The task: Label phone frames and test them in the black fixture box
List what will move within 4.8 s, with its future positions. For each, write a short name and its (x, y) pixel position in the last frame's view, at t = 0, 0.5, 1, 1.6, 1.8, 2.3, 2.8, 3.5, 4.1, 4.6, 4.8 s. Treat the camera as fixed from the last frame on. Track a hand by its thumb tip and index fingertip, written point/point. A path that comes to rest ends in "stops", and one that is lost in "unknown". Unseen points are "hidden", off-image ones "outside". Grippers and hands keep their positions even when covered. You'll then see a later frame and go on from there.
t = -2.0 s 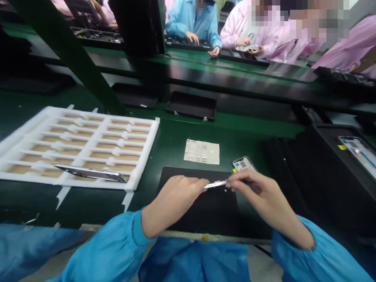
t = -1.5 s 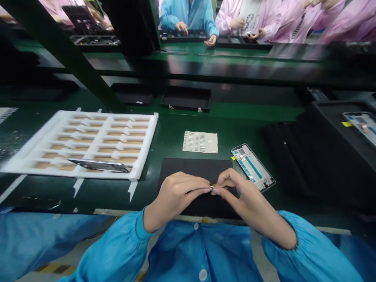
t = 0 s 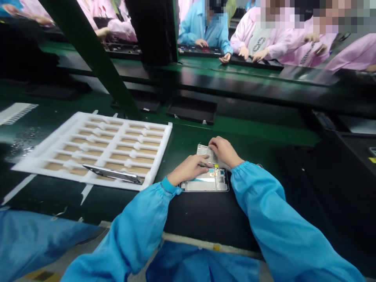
phone frame with yellow tab: (204, 180) (203, 184) (205, 184) (213, 199) (210, 200) (207, 203) (210, 201) (160, 163) (115, 168) (120, 163) (120, 163)
left hand: (209, 169)/(214, 166) (207, 174)/(212, 172) (208, 173)/(214, 171) (208, 197)/(211, 193) (208, 199)/(210, 196) (206, 202)/(210, 199) (205, 203)/(210, 201) (155, 224)/(155, 222) (150, 236)/(161, 231) (181, 226)/(196, 227) (211, 229)/(225, 230)
right hand: (211, 144)/(209, 147) (211, 145)/(212, 148) (228, 162)/(231, 159) (223, 198)/(219, 194) (219, 197)/(216, 194) (216, 206)/(212, 190) (221, 209)/(211, 202) (186, 168)/(188, 166) (137, 166)/(136, 164) (252, 162)/(249, 149) outside

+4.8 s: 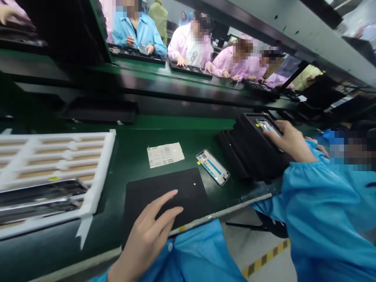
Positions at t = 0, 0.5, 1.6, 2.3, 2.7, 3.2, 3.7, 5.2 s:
phone frame with yellow tab: (269, 128) (280, 131) (162, 187) (165, 185) (166, 185) (171, 186) (176, 184) (173, 189)
left hand: (170, 215)/(181, 209) (216, 219)/(210, 188) (173, 176)/(170, 180) (172, 178)/(169, 181) (173, 177)/(170, 181) (175, 178)/(173, 177) (175, 184)/(177, 182) (172, 196)/(179, 190)
right hand: (264, 128)/(272, 125) (262, 144)/(292, 120) (149, 148)/(149, 151) (180, 159)/(181, 162) (186, 146)/(189, 151) (195, 167)/(194, 165) (197, 180)/(195, 181) (191, 192)/(182, 189)

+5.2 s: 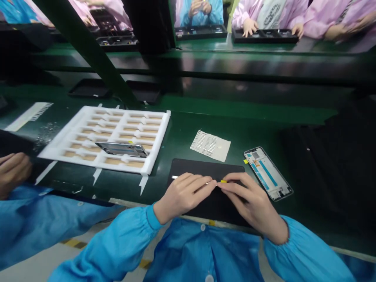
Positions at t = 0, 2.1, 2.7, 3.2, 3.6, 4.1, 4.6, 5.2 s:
phone frame with yellow tab: (210, 183) (202, 175) (199, 185) (199, 185) (197, 187) (199, 190) (131, 165) (119, 160)
left hand: (208, 187)/(216, 184) (196, 179)/(203, 174) (189, 187)/(195, 185) (187, 188)/(193, 184) (185, 190)/(191, 187) (182, 194)/(189, 191) (96, 210)/(65, 210) (108, 203)/(108, 198)
right hand: (230, 191)/(220, 185) (213, 172)/(217, 165) (202, 183)/(196, 174) (200, 186)/(197, 186) (202, 195)/(194, 180) (205, 199)/(212, 173) (141, 171)/(140, 172) (129, 164)/(127, 162)

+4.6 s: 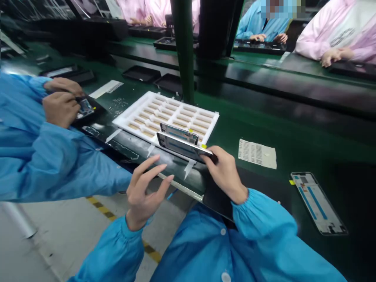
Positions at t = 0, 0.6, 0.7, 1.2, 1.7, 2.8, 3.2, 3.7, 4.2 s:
phone frame with yellow tab: (186, 149) (172, 142) stops
phone frame with yellow tab: hidden hidden hidden outside outside (266, 183) (258, 183) stops
shallow black tray: hidden hidden hidden outside outside outside (257, 104) (252, 103) (252, 103)
left hand: (170, 175)/(165, 165) (176, 173)/(180, 169) (182, 175)/(187, 172) (286, 212)/(300, 214) (335, 251)/(345, 251) (269, 177)/(268, 176) (262, 178)/(256, 175) stops
right hand: (203, 156)/(202, 156) (186, 147)/(184, 145) (188, 153)/(188, 142) outside unknown

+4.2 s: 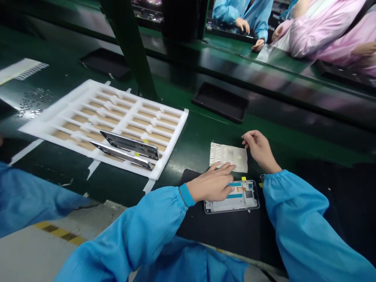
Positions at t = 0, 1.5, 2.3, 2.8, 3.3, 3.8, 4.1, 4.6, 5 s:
phone frame with yellow tab: (231, 197) (267, 228) (264, 220) (255, 214) (220, 186) (218, 187) (222, 188) (236, 215) (233, 218)
white label sheet: (229, 157) (237, 165) (237, 165) (237, 165) (227, 159) (231, 161) stops
left hand: (234, 190)/(229, 186) (249, 215)/(248, 212) (249, 212)/(250, 210) (240, 207)/(250, 204) (226, 174)/(230, 175) (225, 175)/(229, 176) (227, 177)/(232, 177) (222, 207)/(228, 204) (222, 212)/(228, 210)
right hand: (245, 135)/(244, 139) (265, 222)/(266, 223) (266, 223)/(260, 217) (267, 207)/(260, 201) (230, 150)/(227, 153) (244, 143)/(242, 146) (249, 158)/(253, 159) (247, 214)/(240, 202) (243, 217)/(231, 210)

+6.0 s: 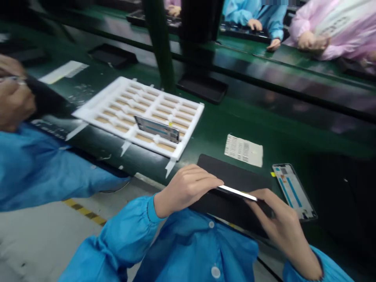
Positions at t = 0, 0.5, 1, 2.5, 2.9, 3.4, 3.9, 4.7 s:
phone frame with yellow tab: (228, 191) (131, 128) (116, 121) (111, 120) stops
phone frame with yellow tab: hidden hidden hidden outside outside outside outside (286, 199)
left hand: (214, 183)/(223, 183) (109, 207)/(71, 196) (123, 202)/(120, 189) (224, 197)/(233, 195) (237, 206)/(245, 203) (260, 227)/(268, 225) (297, 249)/(308, 252) (303, 198)/(296, 186)
right hand: (251, 202)/(247, 198) (141, 139)/(143, 141) (117, 126)/(115, 125) (270, 117)/(269, 111) outside outside outside (369, 221)/outside

